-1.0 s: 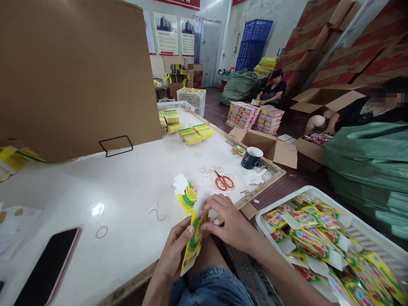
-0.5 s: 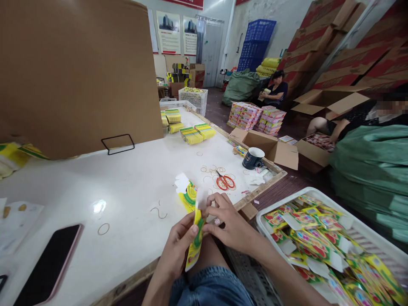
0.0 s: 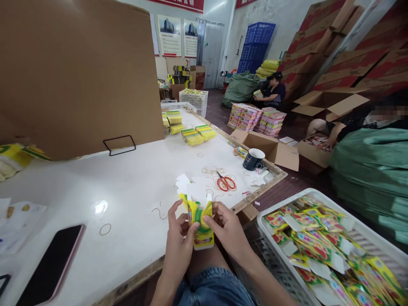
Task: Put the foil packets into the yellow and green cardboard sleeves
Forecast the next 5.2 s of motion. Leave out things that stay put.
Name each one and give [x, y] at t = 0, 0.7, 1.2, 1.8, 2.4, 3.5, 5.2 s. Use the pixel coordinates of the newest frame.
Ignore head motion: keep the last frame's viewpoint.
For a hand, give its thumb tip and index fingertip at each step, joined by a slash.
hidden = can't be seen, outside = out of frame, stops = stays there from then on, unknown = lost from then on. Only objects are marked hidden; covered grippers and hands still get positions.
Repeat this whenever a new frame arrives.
yellow and green cardboard sleeve: [201, 224] [213, 236] [212, 235] [311, 217] hidden hidden hidden
yellow and green cardboard sleeve: [186, 188] [186, 188] [186, 188] [191, 198] [198, 206] [204, 224] [309, 215]
yellow and green cardboard sleeve: hidden hidden hidden hidden [183, 195] [183, 195] [192, 194]
left hand: [198, 219]/[185, 201] [209, 230]/[201, 207] [210, 228]/[204, 208] [208, 220]/[203, 199] [190, 211]/[182, 196] [201, 222]/[189, 203] [208, 219]/[204, 200]
right hand: [205, 216]/[205, 212] [218, 209]/[211, 200] [214, 220]/[210, 207] [281, 208]/[280, 201] [217, 208]/[216, 203] [211, 216]/[210, 199] [279, 211]/[281, 215]

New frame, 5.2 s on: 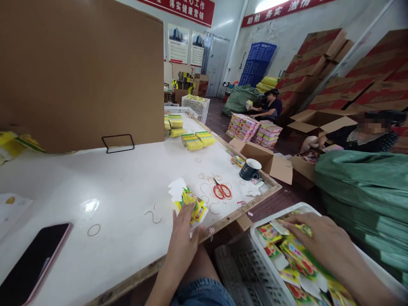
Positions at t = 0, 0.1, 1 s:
yellow and green cardboard sleeve: [302, 229] [289, 231] hidden
yellow and green cardboard sleeve: [188, 200] [188, 201] [194, 224]
left hand: [202, 227]/[199, 207] [200, 228]/[198, 206] [190, 225]/[197, 214]

